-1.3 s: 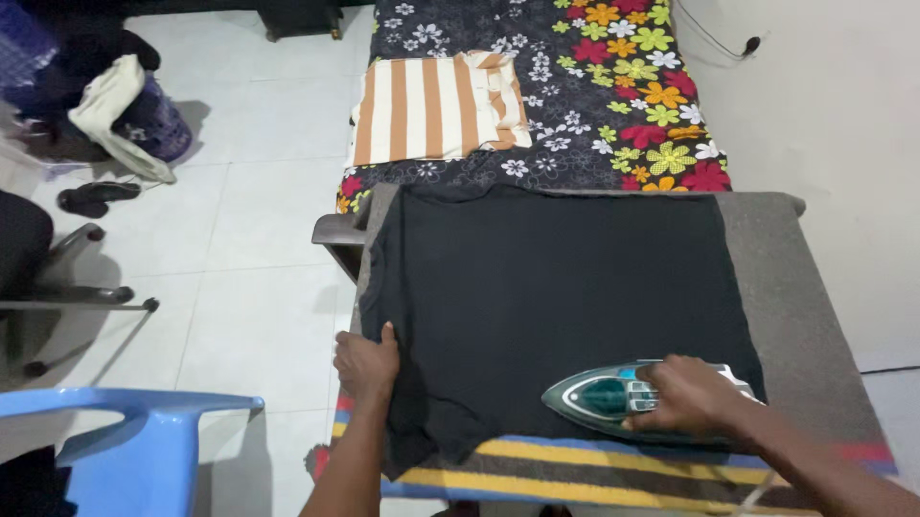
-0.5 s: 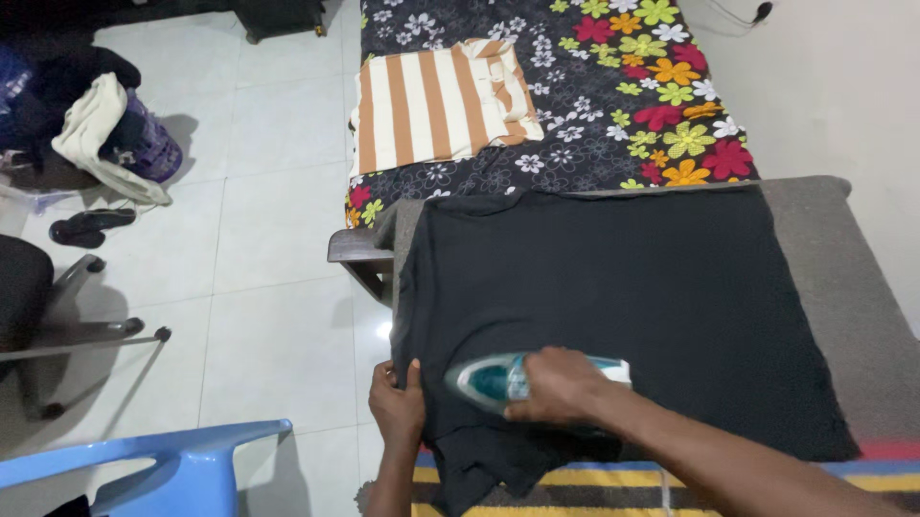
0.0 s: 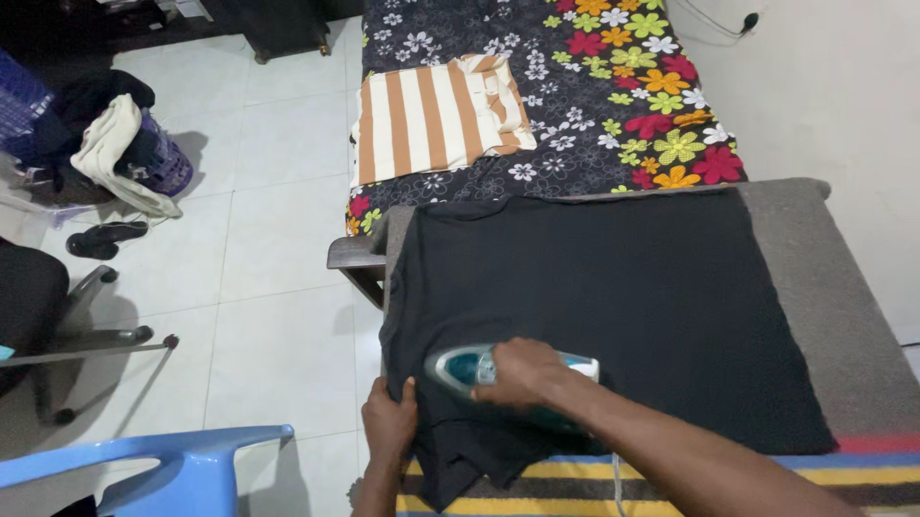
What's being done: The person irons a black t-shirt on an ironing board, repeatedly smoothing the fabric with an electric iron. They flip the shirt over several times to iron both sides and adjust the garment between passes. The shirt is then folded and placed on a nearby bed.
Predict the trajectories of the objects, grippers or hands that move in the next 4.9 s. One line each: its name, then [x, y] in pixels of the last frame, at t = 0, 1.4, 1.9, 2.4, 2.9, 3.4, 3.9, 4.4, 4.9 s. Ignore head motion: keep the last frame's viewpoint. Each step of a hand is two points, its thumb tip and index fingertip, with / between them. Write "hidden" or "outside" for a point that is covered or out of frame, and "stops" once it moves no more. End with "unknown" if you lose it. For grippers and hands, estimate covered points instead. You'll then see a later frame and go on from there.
teal and white electric iron: [510, 381] [672, 410] [793, 407] [758, 393] [734, 387] [596, 363] [513, 254] [507, 291] [644, 262]
black t-shirt: [592, 330] [590, 331] [590, 331] [590, 331] [590, 331] [587, 314] [569, 319] [580, 308] [562, 323]
left hand: [410, 379]/[397, 382] [522, 417]/[468, 361] [514, 411]/[464, 359] [512, 405]/[463, 361] [503, 386]/[467, 360] [436, 242]/[402, 229] [423, 220]/[405, 222] [422, 217]/[403, 214] [416, 211]/[405, 218]
right hand: [477, 400]/[506, 380] [637, 417]/[664, 393] [771, 350]/[796, 382] [723, 360]/[759, 374] [696, 364]/[727, 375] [565, 365]/[593, 359] [484, 255]/[515, 254] [480, 310]/[507, 304] [620, 238]/[650, 259]

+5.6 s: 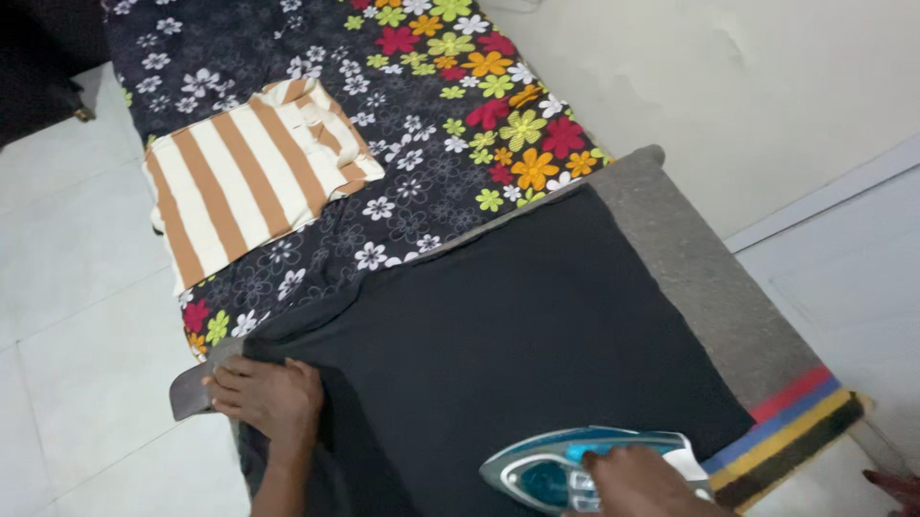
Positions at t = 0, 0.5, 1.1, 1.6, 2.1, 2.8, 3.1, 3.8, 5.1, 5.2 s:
teal and white electric iron: [592, 471] [661, 353] [597, 263] [593, 365] [696, 380] [690, 419] [678, 439] [572, 507] outside [541, 493]
black t-shirt: [489, 366] [489, 366] [489, 366] [489, 366] [489, 366] [489, 366] [489, 366] [506, 373] [517, 405] [509, 399]
left hand: [291, 361]/[229, 362] [408, 370]/[321, 354] [410, 368]/[323, 346] [409, 370]/[320, 351] [409, 371]/[330, 362] [417, 498]/[373, 479] outside outside outside outside
right hand: [567, 509]/[594, 474] [634, 322]/[667, 347] [567, 246]/[603, 249] [559, 354]/[597, 354] [664, 346]/[699, 377] [662, 415]/[694, 406] [658, 448]/[677, 420] outside/[569, 496] outside/[485, 497] [497, 492]/[530, 470]

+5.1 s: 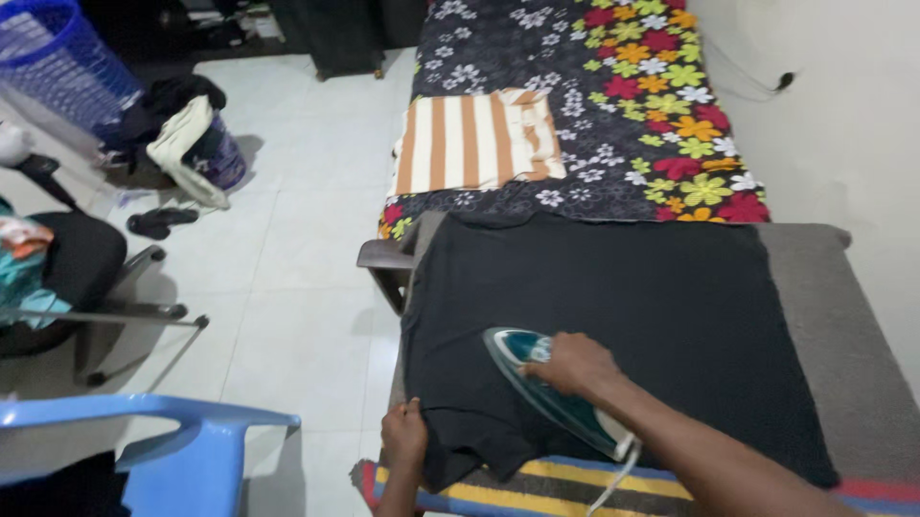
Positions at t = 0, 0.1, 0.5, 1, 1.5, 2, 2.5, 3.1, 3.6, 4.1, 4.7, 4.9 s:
teal and white electric iron: [561, 386] [602, 387] [650, 409] [631, 423] [807, 438] [717, 404] [584, 345] [520, 236] [543, 283] [705, 264] [647, 352] [698, 325]
black t-shirt: [604, 345] [599, 339] [597, 338] [610, 333] [610, 333] [610, 333] [596, 303] [567, 284] [576, 300] [579, 321] [566, 333] [566, 333]
left hand: [415, 396]/[413, 413] [413, 400]/[413, 413] [412, 394]/[410, 408] [493, 378]/[460, 354] [531, 397]/[479, 344] [473, 320]/[460, 319] [442, 255]/[424, 241] [434, 233]/[413, 239] [437, 235]/[415, 243] [439, 240]/[419, 249] [523, 266]/[484, 237] [552, 302]/[488, 258]
right hand: [524, 372]/[557, 369] [570, 363]/[599, 372] [622, 409]/[644, 402] [609, 440]/[634, 420] [785, 381]/[812, 422] [684, 402]/[714, 393] [552, 335]/[582, 343] [490, 230]/[518, 232] [512, 281]/[545, 284] [693, 230]/[709, 255] [619, 347]/[655, 359] [677, 298]/[709, 329]

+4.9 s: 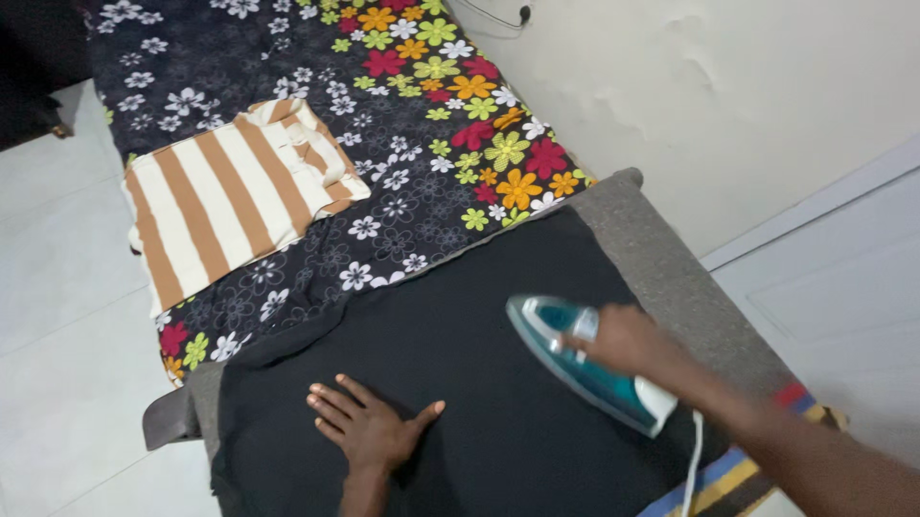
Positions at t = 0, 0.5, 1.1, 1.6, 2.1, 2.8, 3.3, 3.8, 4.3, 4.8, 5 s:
teal and white electric iron: [591, 360] [684, 282] outside outside hidden outside hidden hidden outside outside outside
black t-shirt: [460, 388] [460, 388] [460, 388] [460, 388] [460, 388] [483, 421] [504, 426] [493, 440] [500, 456] [500, 458] [501, 444]
left hand: [437, 400]/[337, 384] [443, 401]/[339, 383] [448, 400]/[344, 383] [432, 498]/[375, 488] outside outside outside outside outside outside outside
right hand: [560, 341]/[601, 356] [576, 265]/[602, 278] [591, 425]/[626, 445] [665, 377]/[692, 402] [728, 498]/[718, 442] [649, 456]/[665, 421] [638, 509]/[642, 462] outside outside outside [532, 476]/[565, 474]

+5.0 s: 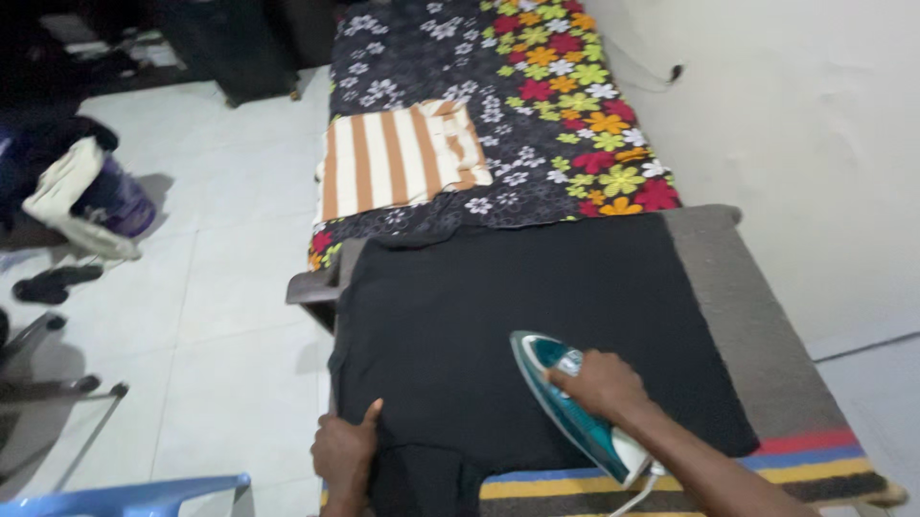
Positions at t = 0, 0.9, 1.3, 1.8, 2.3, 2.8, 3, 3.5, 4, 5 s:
teal and white electric iron: [581, 402] [778, 407] [789, 375] [827, 355] [846, 357] stops
black t-shirt: [532, 348] [532, 348] [532, 348] [532, 348] [528, 336] [486, 321] [514, 297] [634, 103] [816, 49] [562, 27]
left hand: [381, 400]/[333, 428] [505, 423]/[443, 376] [510, 423]/[447, 378] [512, 424]/[452, 376] [518, 427]/[455, 382] [523, 408]/[502, 399] [540, 335]/[537, 316] outside [496, 188]/[490, 187] outside
right hand: [549, 374]/[576, 391] [742, 358]/[773, 392] [767, 343]/[789, 374] [807, 393]/[811, 380] [715, 420]/[744, 440] [669, 257]/[663, 260] [638, 144]/[627, 140] unknown

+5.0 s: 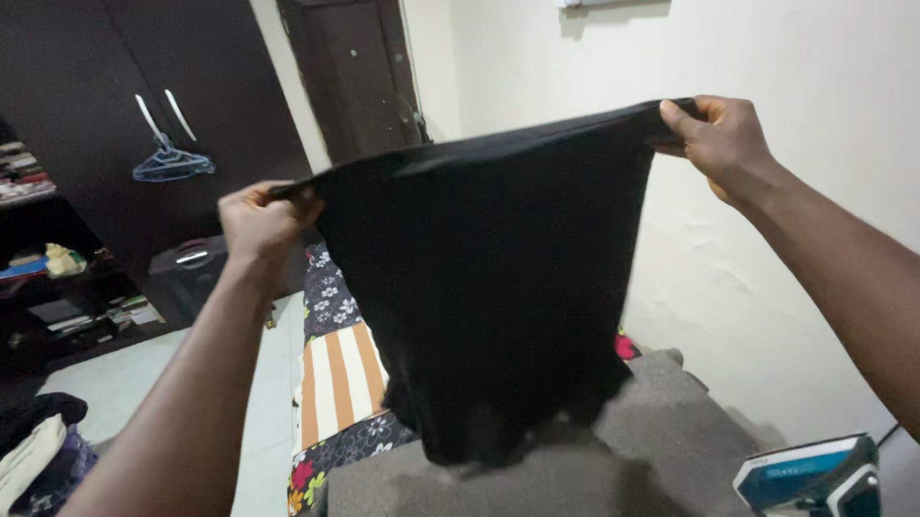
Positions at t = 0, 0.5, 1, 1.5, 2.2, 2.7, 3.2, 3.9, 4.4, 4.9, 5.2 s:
black t-shirt: [496, 287] [528, 403] outside outside outside outside outside outside outside outside outside
left hand: [302, 198]/[313, 190] outside/[338, 516] outside outside outside [408, 475]/[399, 494] [395, 461]/[389, 480] outside outside outside outside
right hand: [666, 106]/[657, 117] [749, 390]/[748, 394] outside outside outside [615, 449]/[646, 470] [603, 406]/[620, 427] outside outside outside outside

